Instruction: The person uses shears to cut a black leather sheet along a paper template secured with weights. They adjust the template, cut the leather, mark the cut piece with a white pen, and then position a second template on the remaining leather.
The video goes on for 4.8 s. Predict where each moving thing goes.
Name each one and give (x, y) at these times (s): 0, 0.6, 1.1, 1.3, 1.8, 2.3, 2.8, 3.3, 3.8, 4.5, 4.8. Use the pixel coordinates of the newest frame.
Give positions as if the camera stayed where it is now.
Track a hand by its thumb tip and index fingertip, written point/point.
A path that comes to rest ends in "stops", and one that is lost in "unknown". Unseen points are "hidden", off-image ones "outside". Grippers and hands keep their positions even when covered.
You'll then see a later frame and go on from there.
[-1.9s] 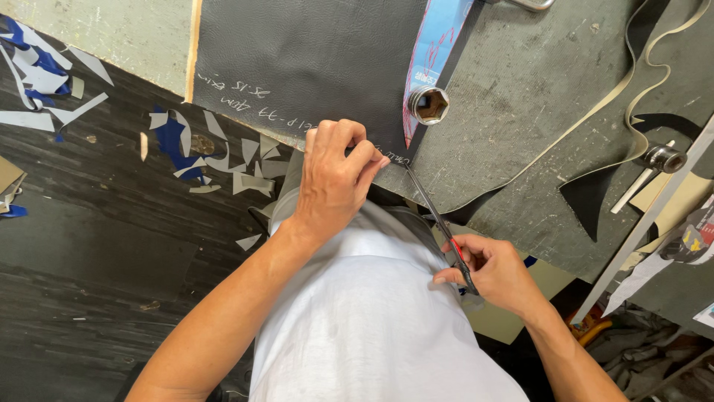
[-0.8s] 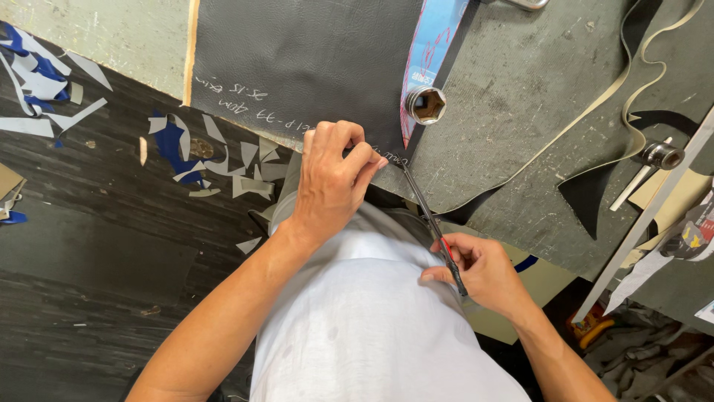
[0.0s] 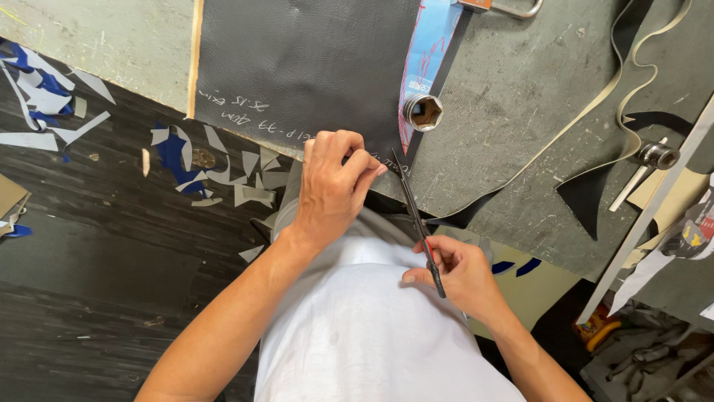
red and black handled shears: (417, 221) (410, 217) (403, 212) (401, 209) (396, 200) (389, 197) (385, 195) (384, 186) (376, 176) (373, 173) (371, 168)
black leather sheet: (303, 67) (306, 64) (308, 60) (308, 60) (308, 57) (315, 45) (315, 43) (313, 34) (310, 23) outside outside
left hand: (384, 168)/(372, 167) (383, 170)/(371, 167) (382, 171)/(371, 167) (380, 171)/(369, 166) (375, 175)/(364, 172) (361, 174)/(367, 142) (354, 172)/(351, 114) (343, 162)/(348, 121) (337, 160)/(343, 134) (338, 122)/(361, 19) (339, 127)/(353, 17)
right hand: (404, 278)/(415, 256) (392, 272)/(404, 253) (381, 266)/(392, 245) (377, 263)/(388, 243) (369, 255)/(381, 234) (359, 252)/(373, 232) (351, 247)/(367, 227) (349, 237)/(366, 222) (340, 225)/(358, 214) (333, 220)/(352, 210) (331, 215)/(350, 206)

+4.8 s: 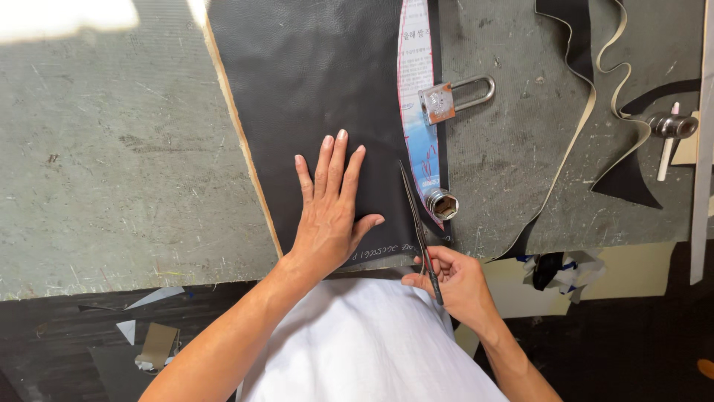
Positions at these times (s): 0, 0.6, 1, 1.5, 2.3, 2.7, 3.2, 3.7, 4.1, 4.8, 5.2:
red and black handled shears: (419, 229) (416, 224) (412, 219) (409, 212) (404, 193) (400, 178) (395, 166) (390, 153) (386, 138) (381, 113) (380, 114)
left hand: (382, 219)/(359, 148) (382, 222)/(357, 153) (382, 224)/(357, 157) (383, 228)/(358, 162) (382, 231)/(358, 168) (374, 233)/(355, 171) (374, 232)/(356, 172) (375, 234)/(357, 173) (375, 235)/(355, 177) (373, 238)/(355, 177) (322, 45)/(321, 2)
right hand: (405, 282)/(417, 265) (398, 274)/(404, 253) (392, 268)/(402, 252) (385, 264)/(404, 257) (377, 241)/(391, 230) (373, 228)/(386, 218) (366, 214)/(378, 204) (360, 196)/(372, 188) (356, 181)/(365, 174) (349, 154)/(359, 149) (345, 155)/(357, 152)

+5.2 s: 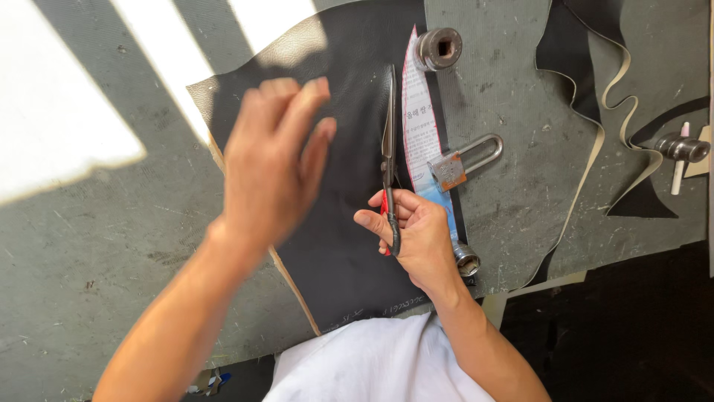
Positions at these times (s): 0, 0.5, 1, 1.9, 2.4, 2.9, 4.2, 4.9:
red and black handled shears: (387, 168) (381, 158) (375, 150) (370, 127) (370, 114) (366, 104) (432, 199) (584, 171)
black leather sheet: (329, 179) (316, 170) (319, 176) (314, 181) (315, 181) (314, 183) (306, 188) (304, 192)
left hand: (325, 131)/(320, 97) (316, 119)/(300, 47) (319, 124)/(302, 50) (319, 129)/(303, 57) (322, 129)/(304, 58) (322, 130)/(304, 60) (297, 121)/(274, 57) (421, 244)/(421, 217)
right hand: (360, 217)/(369, 206) (349, 207)/(360, 197) (343, 197)/(352, 190) (335, 171)/(341, 171) (334, 156)/(336, 161) (334, 146)/(333, 153) (414, 263)/(422, 227) (533, 219)/(562, 170)

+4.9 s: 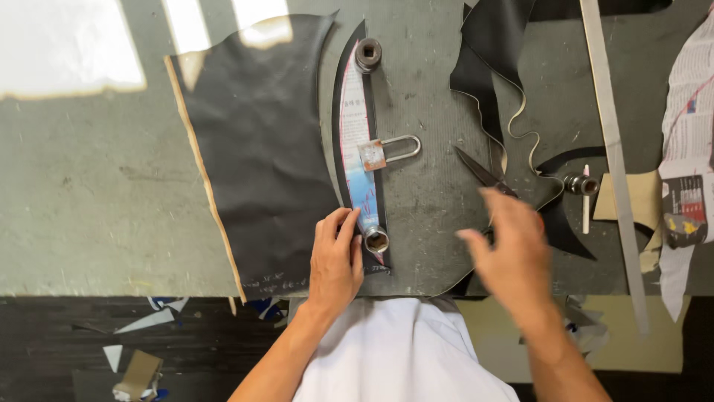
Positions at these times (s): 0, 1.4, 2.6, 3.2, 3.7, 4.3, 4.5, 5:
curved blue and white paper template: (355, 140) (357, 141) (311, 162) stops
crescent-shaped black leather piece: (338, 140) (342, 154) (372, 168) stops
white marking pen: (586, 201) (586, 201) (614, 191) (425, 254) (419, 259) (417, 248) (418, 239) (411, 222)
left hand: (358, 237)/(358, 207) (380, 202)/(366, 194) (399, 240)/(372, 205) (406, 256)/(375, 216) (407, 257)/(377, 214) (407, 256)/(376, 213) (406, 259)/(376, 215) (404, 254)/(371, 199)
right hand: (461, 235)/(486, 192) (351, 70)/(331, 42) (608, 192)/(615, 169) (419, 248)/(407, 238) (406, 250)/(396, 245) (404, 243)/(394, 237) (411, 238)/(398, 231) (398, 215)/(388, 207)

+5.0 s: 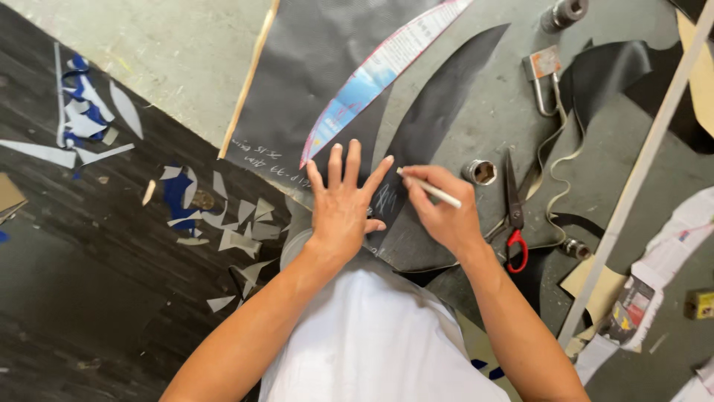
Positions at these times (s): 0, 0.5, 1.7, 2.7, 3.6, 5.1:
curved blue and white paper template: (375, 75) (375, 75) (381, 60) (451, 80) (698, 270) outside
crescent-shaped black leather piece: (433, 112) (433, 112) (433, 112) (411, 131) (692, 247) (640, 232)
white marking pen: (431, 189) (428, 192) (440, 230) (581, 293) outside hidden
triangular newspaper template: (636, 297) (636, 297) (636, 297) (636, 297) (636, 297) (546, 267)
left hand: (383, 226)/(392, 155) (377, 226)/(388, 148) (353, 108)/(348, 52) (389, 106)/(374, 102) (648, 295)/(698, 234) (518, 281)/(532, 257)
right hand: (412, 181)/(408, 169) (407, 179)/(404, 173) (411, 219)/(413, 203) (539, 266)/(537, 249) (657, 277)/(667, 249) unknown

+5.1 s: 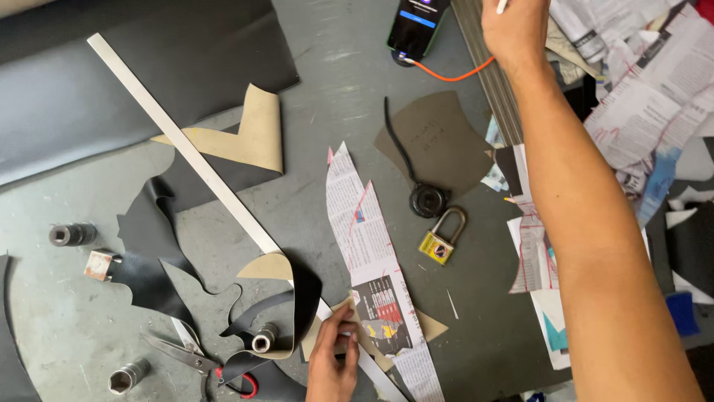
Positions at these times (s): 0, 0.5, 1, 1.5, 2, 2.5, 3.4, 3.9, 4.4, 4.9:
black leather sheet: (9, 357) (9, 357) (9, 357) (9, 357) (9, 357) (9, 357) (9, 357) (24, 376) (14, 382) (2, 374)
white marking pen: hidden hidden (550, 98) (462, 318) (464, 300) (602, 244) hidden hidden (133, 330) (77, 376)
triangular newspaper template: (379, 293) (384, 295) (384, 292) (355, 296) (186, 401) (194, 386) (153, 324) (187, 312) stops
small beige-backed leather piece: hidden hidden hidden hidden hidden (537, 262) (461, 315) (421, 343) outside outside
small red-lined paper template: (527, 223) (527, 223) (527, 223) (527, 223) (527, 223) (527, 223) hidden hidden (93, 283) (60, 354)
left hand: (353, 337)/(347, 305) (357, 335)/(355, 307) (367, 332)/(351, 299) (326, 319)/(324, 298) (129, 398)/(118, 387) (153, 389)/(142, 377) (134, 318)/(124, 300) (26, 339)/outside (28, 342)/outside outside

